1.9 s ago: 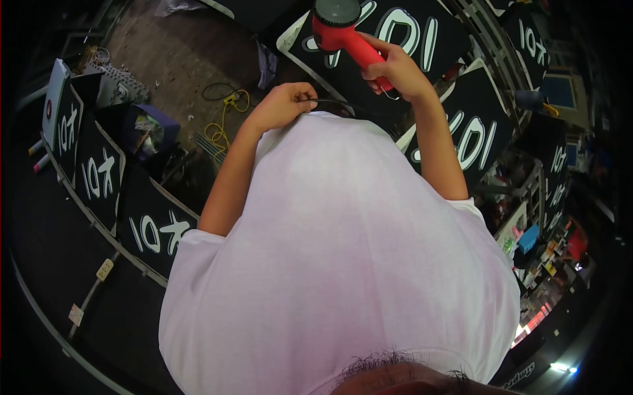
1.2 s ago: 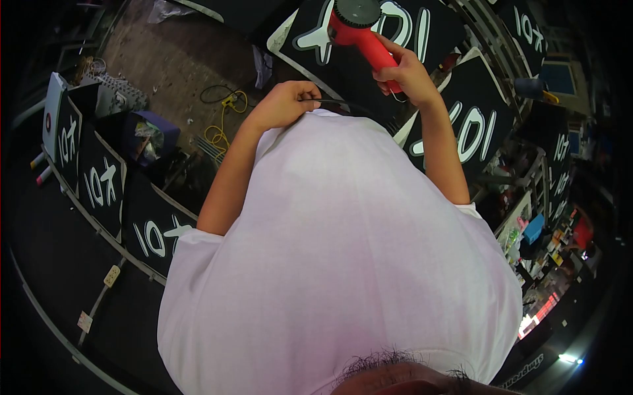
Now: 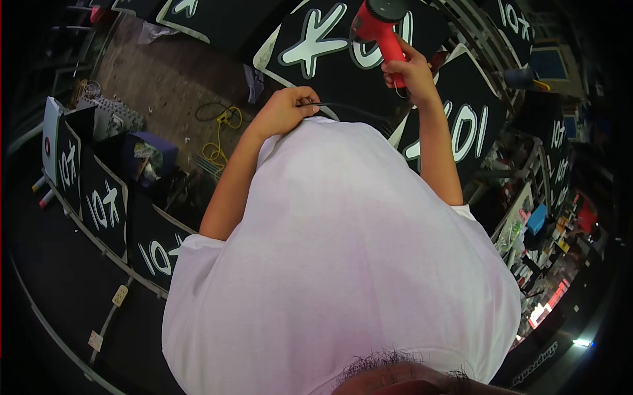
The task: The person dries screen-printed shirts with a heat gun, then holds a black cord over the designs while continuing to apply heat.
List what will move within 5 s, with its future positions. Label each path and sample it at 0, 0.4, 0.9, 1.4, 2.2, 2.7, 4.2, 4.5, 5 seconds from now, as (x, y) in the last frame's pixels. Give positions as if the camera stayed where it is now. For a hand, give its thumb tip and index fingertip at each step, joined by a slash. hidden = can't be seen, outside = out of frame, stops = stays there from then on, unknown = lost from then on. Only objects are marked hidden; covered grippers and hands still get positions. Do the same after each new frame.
red heat gun: (382, 32) (358, 23) (366, 12) (378, 0) (353, 6) (387, 16) (422, 65) (430, 55) (434, 31)
black power cord: (341, 107) (344, 99) (344, 96) (350, 92) (345, 95) (355, 104) (366, 126) (375, 112) (384, 98)
left hand: (317, 108)/(316, 102) (319, 103)/(318, 98) (319, 101)/(319, 96) (317, 100)/(316, 95) (314, 104)/(314, 98) (321, 108)/(321, 103) (331, 114)/(332, 110) (336, 104)/(337, 99) (348, 98)/(349, 93)
right hand: (386, 64)/(384, 33) (370, 59)/(362, 27) (373, 42)/(368, 13) (383, 22)/outside (361, 30)/(351, 5) (400, 41)/(390, 18) (419, 92)/(422, 64) (431, 79)/(431, 55) (434, 52)/(434, 29)

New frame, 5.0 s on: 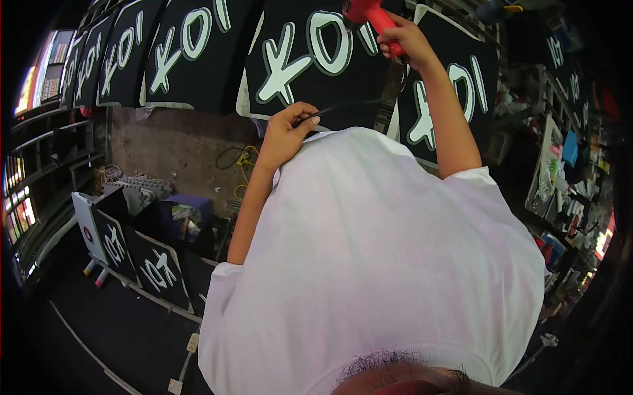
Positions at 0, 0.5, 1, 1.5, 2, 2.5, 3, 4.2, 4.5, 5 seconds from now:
red heat gun: (370, 13) (363, 2) (335, 4) (337, 11) (355, 12) (361, 36) (350, 39) (554, 87) (577, 129) (519, 30)
black power cord: (351, 103) (350, 86) (342, 86) (343, 97) (347, 96) (355, 110) (350, 110) (466, 205) (450, 190) (423, 144)
left hand: (318, 119)/(318, 113) (312, 111)/(311, 107) (306, 112)/(306, 108) (308, 116)/(307, 111) (309, 117)/(307, 112) (315, 117)/(314, 113) (313, 118)/(312, 113) (447, 187)/(450, 182) (414, 185)/(416, 179) (387, 177)/(386, 178)
right hand: (379, 34)/(370, 10) (366, 12)/outside (343, 18)/outside (350, 31)/(335, 7) (368, 34)/(357, 4) (382, 61)/(368, 37) (368, 68)/(354, 38) (538, 139)/(527, 110) (547, 177)/(542, 171) (512, 85)/(504, 54)

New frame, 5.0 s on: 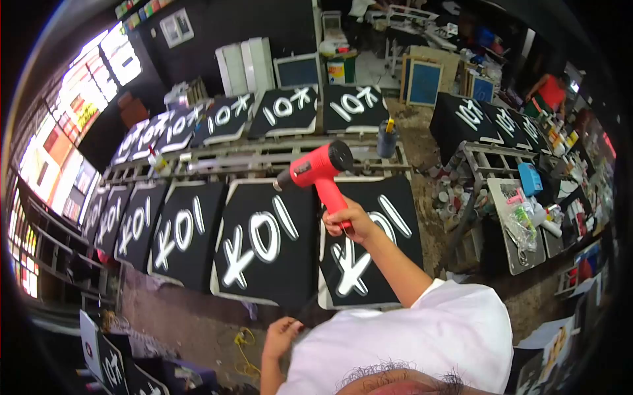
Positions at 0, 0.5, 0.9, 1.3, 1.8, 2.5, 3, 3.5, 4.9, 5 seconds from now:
red heat gun: (320, 172) (294, 212) (288, 225) (282, 225) (280, 226) (287, 216) (285, 208) (284, 201) (289, 215) (290, 220)
black power cord: (324, 291) (317, 272) (318, 278) (320, 274) (320, 272) (313, 264) (311, 260) (308, 252) (318, 268) (321, 269)
left hand: (300, 322)/(300, 323) (292, 298)/(294, 299) (293, 292)/(289, 293) (298, 287)/(296, 288) stops
right hand: (332, 216)/(325, 197) (313, 240)/(299, 218) (304, 247)/(295, 233) (295, 245)/(286, 230) (289, 241)/(283, 229) (279, 218)/(273, 206) (276, 207)/(270, 197) (273, 199)/(268, 189) (303, 229)/(295, 220) (304, 237)/(297, 226)

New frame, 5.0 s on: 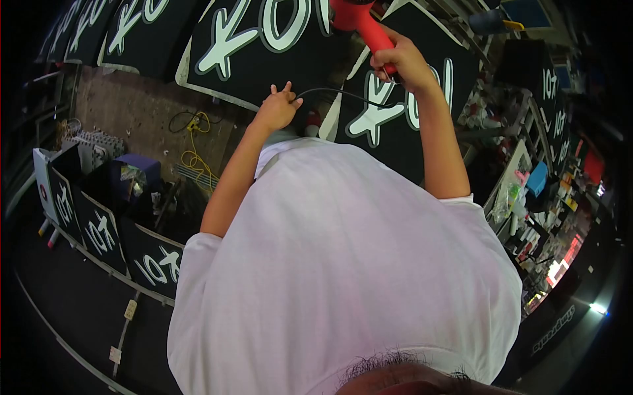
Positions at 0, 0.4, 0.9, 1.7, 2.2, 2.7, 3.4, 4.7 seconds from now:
red heat gun: (362, 20) (350, 14) (416, 72) (417, 126) (410, 148) (401, 161) (414, 169) (446, 147)
black power cord: (344, 93) (339, 90) (341, 123) (357, 193) (371, 190) (398, 177) (395, 189) (418, 186)
left hand: (300, 99)/(293, 100) (300, 101)/(292, 100) (282, 130)/(283, 129) (316, 207)/(322, 198) (330, 196)/(328, 189) (388, 188)/(384, 184) (377, 187)/(374, 182) (399, 183)/(395, 176)
right hand: (374, 58)/(363, 32) (358, 45)/(345, 17) (415, 98)/(405, 56) (411, 137)/(411, 111) (418, 180)/(408, 151) (426, 188)/(399, 156) (429, 206)/(411, 169) (441, 189)/(442, 147)

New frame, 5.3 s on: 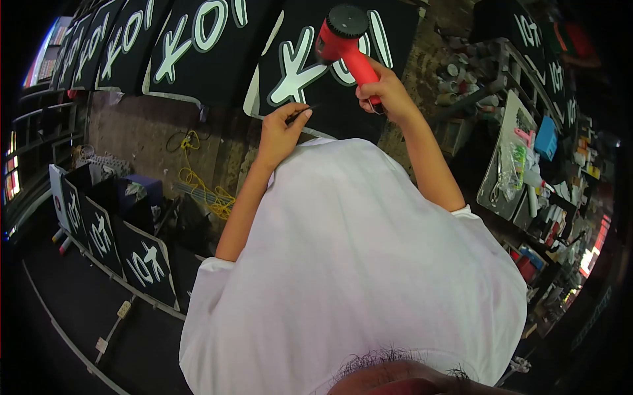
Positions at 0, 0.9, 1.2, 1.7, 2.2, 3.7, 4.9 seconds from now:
red heat gun: (348, 47) (332, 10) (320, 13) (298, 25) (281, 66) (348, 37) (402, 55)
black power cord: (330, 106) (329, 96) (327, 96) (319, 104) (324, 129) (347, 117) (357, 125)
left hand: (310, 110)/(306, 106) (301, 108)/(297, 106) (301, 107)/(295, 104) (302, 111)/(298, 109) (307, 132)/(304, 130) (312, 124)/(309, 120) (315, 123)/(312, 116)
right hand: (361, 92)/(350, 56) (343, 38)/(332, 13) (334, 44)/(321, 17) (318, 59)/(303, 33) (320, 97)/(293, 75) (372, 70)/(355, 48) (411, 92)/(402, 68)

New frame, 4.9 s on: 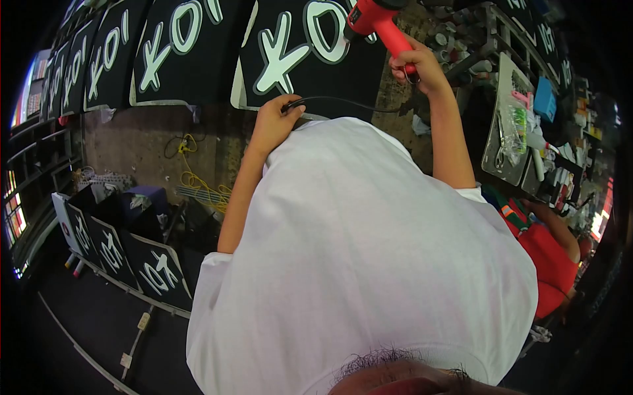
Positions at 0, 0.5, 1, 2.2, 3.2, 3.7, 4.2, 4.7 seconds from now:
red heat gun: (381, 23) (379, 6) outside (359, 1) (401, 15) (399, 27) (385, 7) outside
black power cord: (346, 101) (349, 91) (338, 81) (341, 89) (358, 98) (362, 115) (354, 94) (345, 71)
left hand: (302, 104)/(299, 98) (298, 104)/(297, 97) (298, 103)/(297, 95) (297, 108)/(298, 101) (291, 109)/(294, 80) (298, 116)/(290, 86) (296, 118)/(290, 91) (295, 112)/(286, 87)
right hand: (396, 59)/(384, 36) (384, 26)/(377, 4) (361, 3)/outside (371, 22)/(359, 2) (401, 43)/(398, 16) (401, 64)/(396, 36) (386, 27)/(379, 1) outside

